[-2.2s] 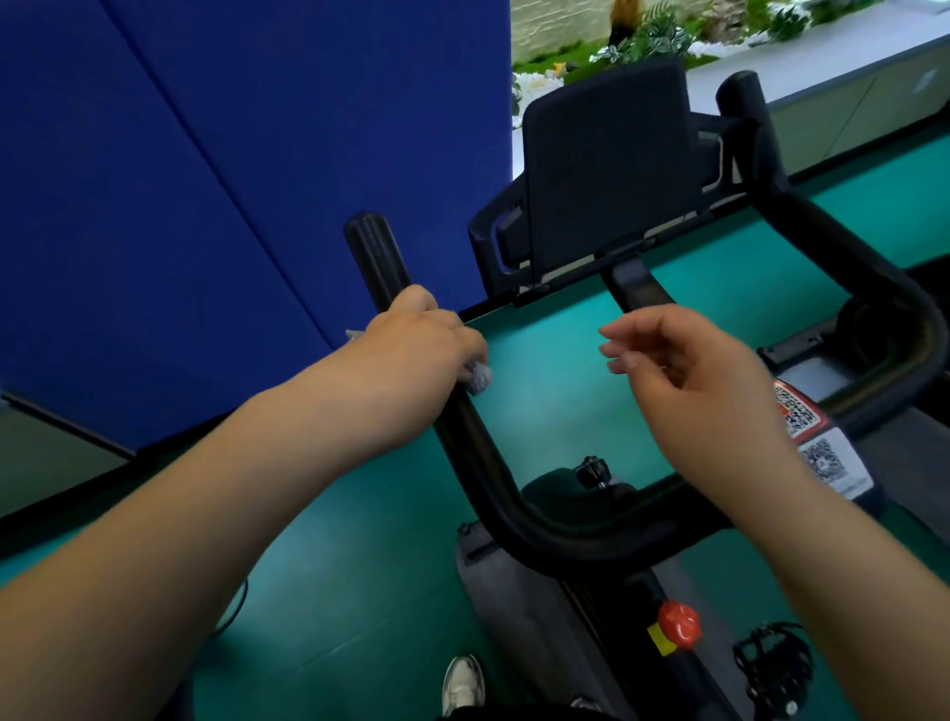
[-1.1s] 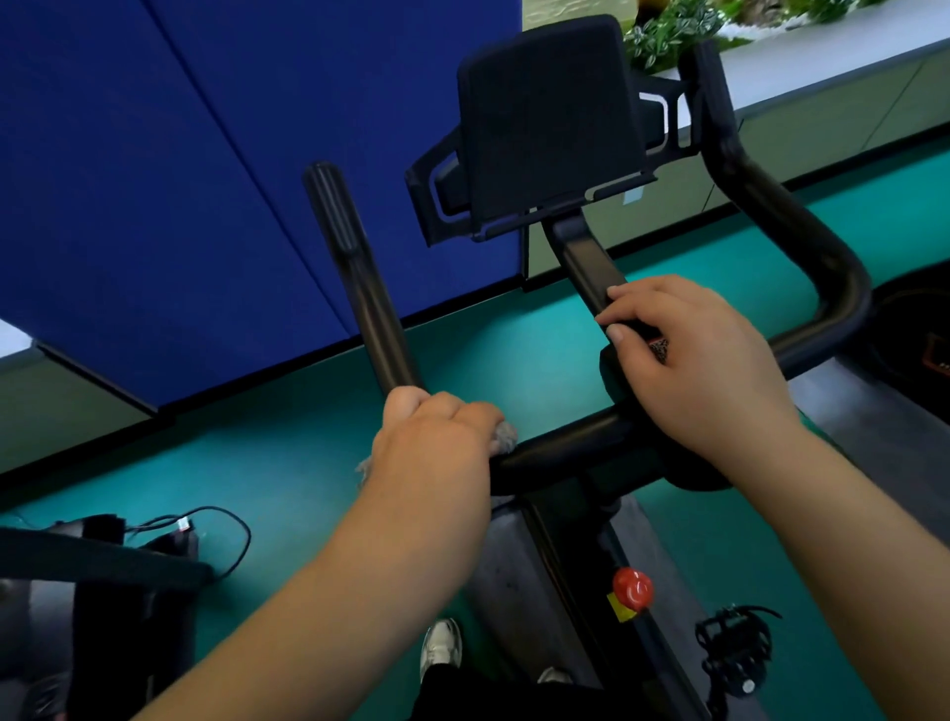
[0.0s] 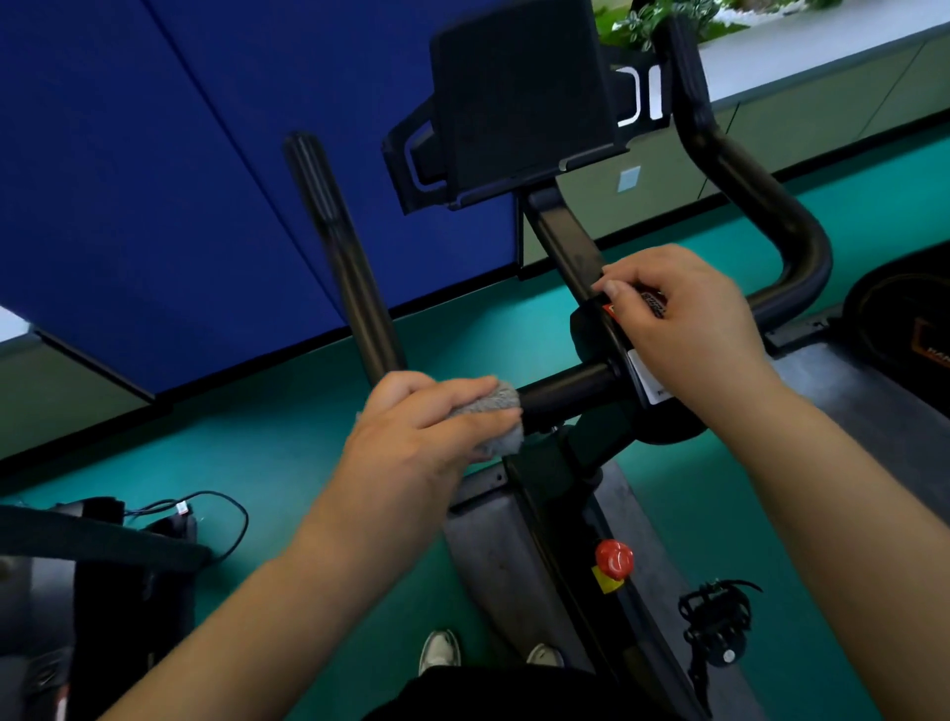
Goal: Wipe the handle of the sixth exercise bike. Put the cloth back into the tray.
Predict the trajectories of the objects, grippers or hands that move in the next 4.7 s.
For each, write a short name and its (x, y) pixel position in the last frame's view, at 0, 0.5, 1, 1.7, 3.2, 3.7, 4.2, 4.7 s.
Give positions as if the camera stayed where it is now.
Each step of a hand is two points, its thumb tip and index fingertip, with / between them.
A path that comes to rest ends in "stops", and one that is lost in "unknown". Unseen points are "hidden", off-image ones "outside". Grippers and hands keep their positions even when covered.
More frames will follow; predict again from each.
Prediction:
small grey cloth: (490, 418) (518, 416) (372, 393) (216, 415) (224, 254) (313, 186) (436, 144) (544, 91)
left hand: (478, 439)/(508, 411) (541, 444)/(564, 409) (363, 409)/(377, 375) (209, 422)/(219, 392) (222, 254)/(220, 249) (311, 187)/(311, 184) (434, 144)/(434, 142) (545, 88)/(542, 90)
right hand: (611, 283)/(595, 286) (608, 290)/(599, 291) (612, 290)/(598, 286) (317, 380)/(290, 361) (302, 258)/(324, 237) (366, 198)/(394, 194) (473, 160)/(498, 157) (573, 126)/(598, 125)

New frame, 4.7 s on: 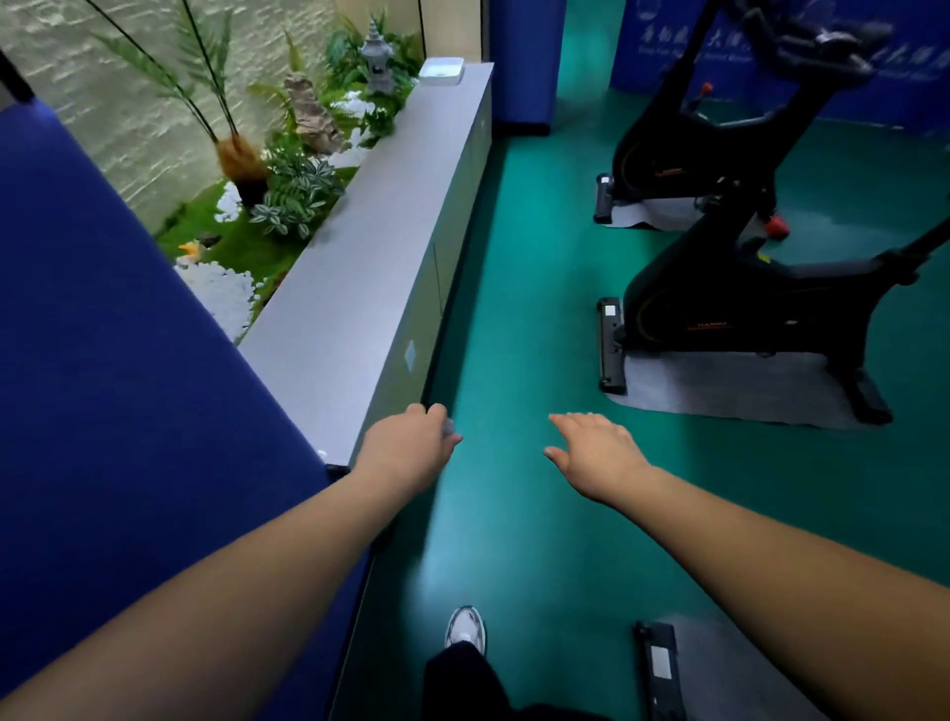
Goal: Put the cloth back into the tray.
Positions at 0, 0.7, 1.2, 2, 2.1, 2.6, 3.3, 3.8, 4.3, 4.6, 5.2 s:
small grey cloth: (447, 430) (473, 233) (481, 166) (488, 98) (495, 89) (502, 62) (508, 37) (493, 25) (464, 18) (455, 17) (448, 33)
left hand: (455, 429)/(432, 425) (475, 231)/(461, 234) (484, 162)/(472, 167) (490, 94)/(482, 101) (497, 84)/(490, 91) (505, 58)/(497, 64) (511, 34)/(504, 40) (496, 23)/(490, 28) (465, 17)/(462, 17) (457, 16)/(449, 14) (445, 32)/(443, 31)
right hand: (545, 445)/(554, 414) (546, 234)/(557, 219) (540, 165)/(549, 155) (541, 95)/(549, 89) (546, 85)/(554, 79) (548, 60)/(554, 55) (548, 32)/(553, 29) (529, 19)/(529, 16) (487, 11)/(482, 8) (464, 11)/(455, 11) (446, 34)/(438, 32)

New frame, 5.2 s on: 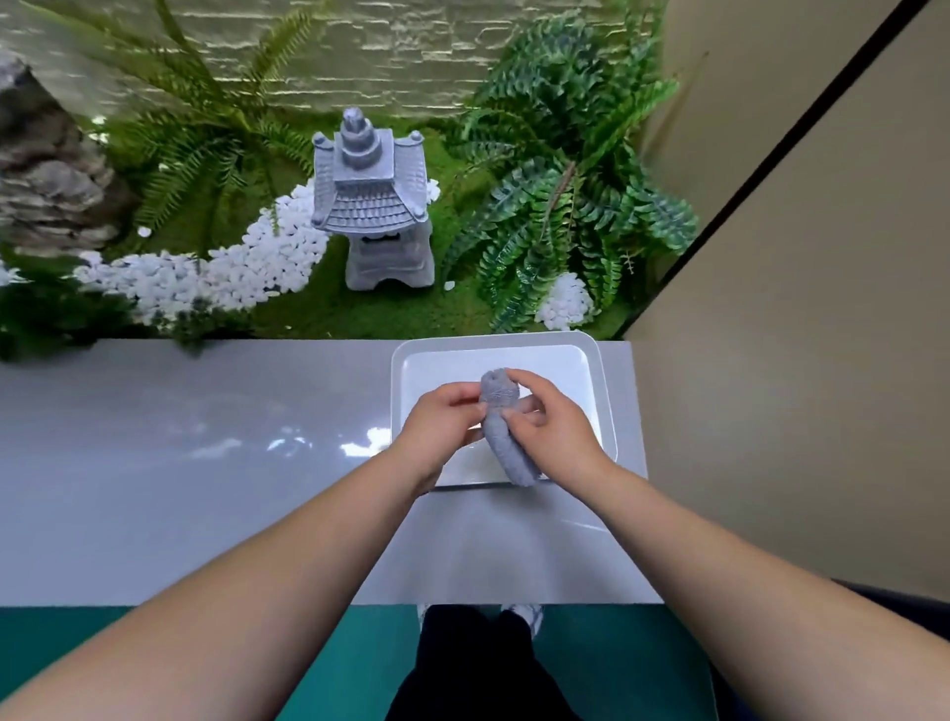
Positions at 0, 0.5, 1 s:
small grey cloth: (506, 424) (500, 401) (497, 404)
left hand: (489, 407)/(503, 394) (446, 433)/(432, 373) (447, 420)/(435, 370)
right hand: (506, 411)/(501, 375) (500, 388)/(505, 364) (490, 395)/(506, 366)

